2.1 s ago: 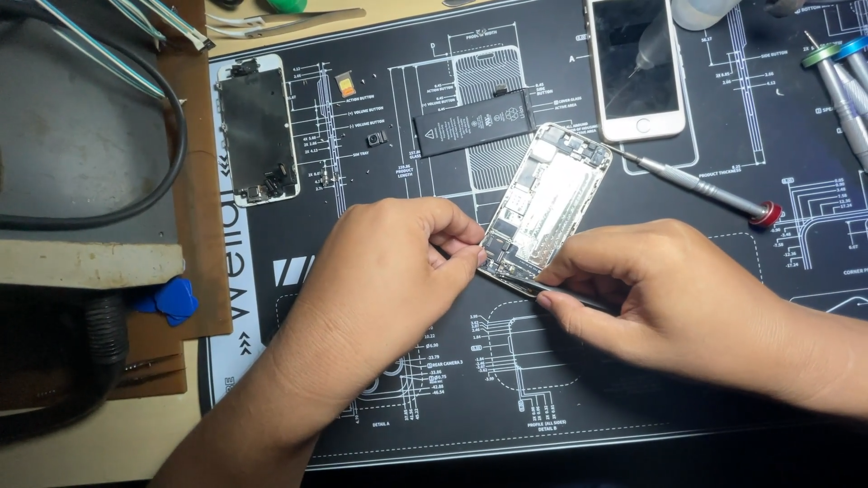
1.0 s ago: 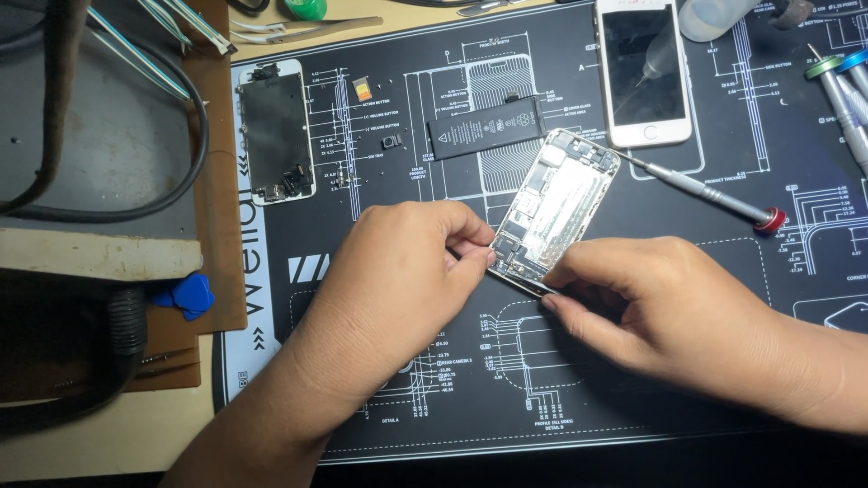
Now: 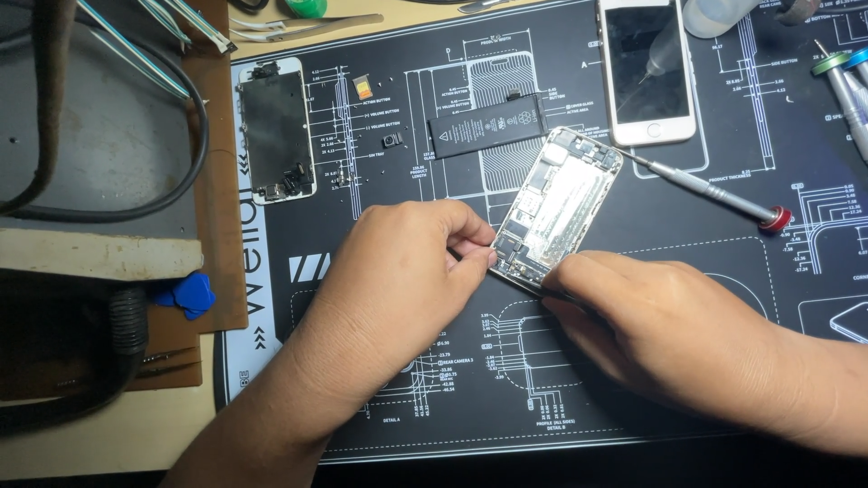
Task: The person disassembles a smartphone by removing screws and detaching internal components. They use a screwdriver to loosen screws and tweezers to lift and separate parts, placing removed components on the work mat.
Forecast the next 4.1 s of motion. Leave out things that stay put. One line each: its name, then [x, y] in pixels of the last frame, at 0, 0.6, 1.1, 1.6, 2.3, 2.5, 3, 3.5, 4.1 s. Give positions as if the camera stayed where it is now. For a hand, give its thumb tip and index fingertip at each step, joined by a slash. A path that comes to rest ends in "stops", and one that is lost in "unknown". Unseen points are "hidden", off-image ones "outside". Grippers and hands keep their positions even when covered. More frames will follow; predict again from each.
opened smartphone chassis: [556, 213] [556, 212] [555, 212] [554, 213] [553, 221] [557, 219] [549, 278] [565, 310] [568, 335]
black tweezers: [541, 287] [543, 287] [542, 288] [538, 287] [616, 225] [670, 185] [646, 237] [651, 252] [644, 272]
left hand: [485, 252]/[492, 247] [484, 251]/[491, 247] [483, 250]/[492, 249] [480, 251]/[491, 253] [490, 253]/[482, 232] [546, 313]/[488, 223] [464, 302]/[529, 224] [494, 224]/[527, 204] [500, 232]/[539, 216]
right hand: [562, 315]/[550, 293] [557, 312]/[558, 306] [557, 311]/[570, 307] [559, 318]/[561, 301] [622, 243]/[622, 212] [646, 204]/[666, 181] [595, 262]/[571, 241] [598, 301]/[556, 276] [604, 334]/[564, 293]

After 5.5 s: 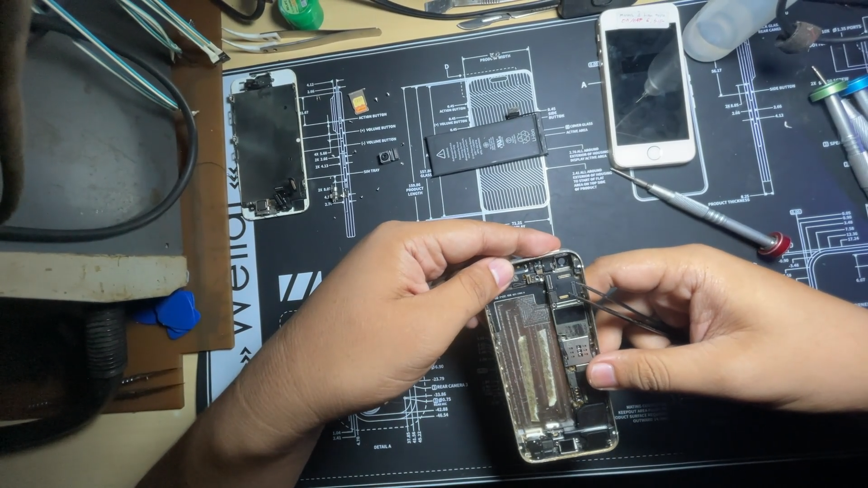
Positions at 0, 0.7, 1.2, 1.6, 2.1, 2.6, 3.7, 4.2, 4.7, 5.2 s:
opened smartphone chassis: [549, 357] [554, 361] [565, 370] [567, 365] [569, 367] [564, 372] [566, 356] [568, 357] [568, 356] [567, 345]
black tweezers: [642, 319] [637, 316] [634, 317] [637, 297] [638, 292] [630, 240] [588, 274] [590, 271] [620, 270] [619, 275]
left hand: [505, 267]/[558, 248] [509, 271]/[553, 246] [501, 268]/[538, 252] [494, 266]/[526, 250] [488, 267]/[525, 252] [487, 267]/[526, 255] [486, 296]/[528, 272] [487, 291]/[524, 280] [483, 288]/[524, 280] [495, 284]/[523, 269]
right hand: [583, 379]/[574, 364] [581, 371]/[564, 358] [587, 365]/[535, 353] [588, 348]/[534, 306] [594, 348]/[547, 296] [636, 255]/[595, 267] [593, 294]/[574, 264] [593, 289]/[582, 267] [605, 293]/[600, 278] [594, 299]/[587, 285]

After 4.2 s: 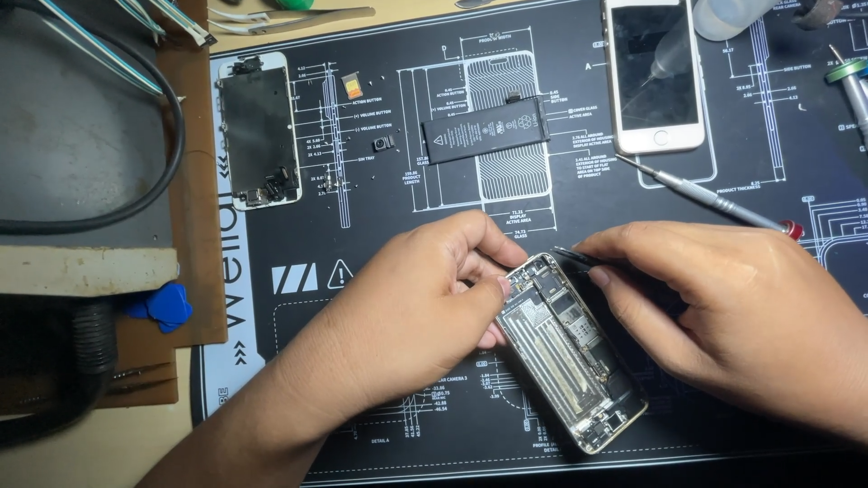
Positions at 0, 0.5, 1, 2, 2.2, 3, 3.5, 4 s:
opened smartphone chassis: [570, 352] [569, 352] [568, 340] [576, 343] [576, 344] [591, 323] [586, 334] [589, 328]
black tweezers: [593, 263] [624, 263] [622, 267] [590, 275] [593, 274] [653, 250] [764, 149] [748, 131]
left hand: [485, 284]/[523, 273] [481, 281]/[524, 272] [494, 278]/[522, 261] [510, 281]/[540, 256] [513, 280]/[540, 256] [506, 297]/[550, 221] [516, 361]/[536, 261] [524, 378]/[515, 269]
right hand: [596, 282]/[584, 260] [608, 286]/[603, 270] [596, 293]/[589, 278] [574, 301]/[571, 279] [568, 294]/[573, 279] [668, 257]/[656, 250] [767, 173]/[764, 138] [746, 142]/[746, 125]

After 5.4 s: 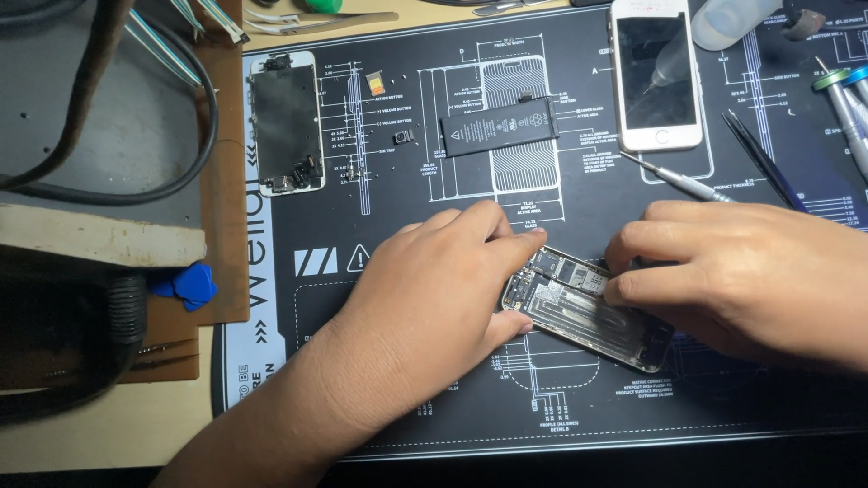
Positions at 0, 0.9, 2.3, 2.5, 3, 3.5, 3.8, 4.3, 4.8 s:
opened smartphone chassis: [586, 309] [583, 309] [568, 308] [569, 306] [568, 310] [570, 307] [560, 325] [563, 326] [560, 313]
left hand: [525, 330]/[540, 238] [527, 336]/[534, 248] [534, 273]/[535, 241] [534, 273]/[530, 250] [535, 274]/[532, 247] [536, 272]/[526, 237] [510, 276]/[491, 256] [535, 352]/[540, 297] [547, 306]/[561, 271]
right hand: [641, 292]/[626, 303] [647, 293]/[628, 296] [608, 321]/[607, 320] [601, 323]/[604, 320] [609, 321]/[597, 315] [621, 326]/[630, 320] [610, 424]/[671, 324] [608, 385]/[658, 311] [661, 288]/[622, 279]

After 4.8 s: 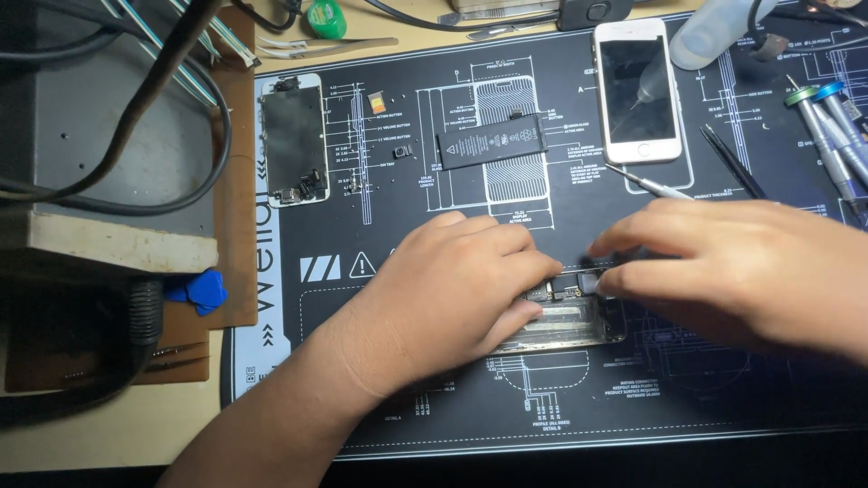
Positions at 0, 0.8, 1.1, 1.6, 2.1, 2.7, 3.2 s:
opened smartphone chassis: [549, 314] [545, 331] [546, 324] [544, 324] [540, 327] [519, 338] [511, 344]
left hand: [537, 307]/[550, 274] [523, 283]/[526, 297] [527, 357]/[528, 292] [492, 340]/[528, 281] [490, 295]/[511, 290] [458, 297]/[549, 275] [464, 359]/[533, 290]
right hand: [644, 290]/[608, 282] [632, 316]/[597, 322] [630, 325]/[592, 311] [632, 321]/[593, 325] [625, 331]/[594, 337] [660, 273]/[657, 250] [735, 154]/[759, 145]

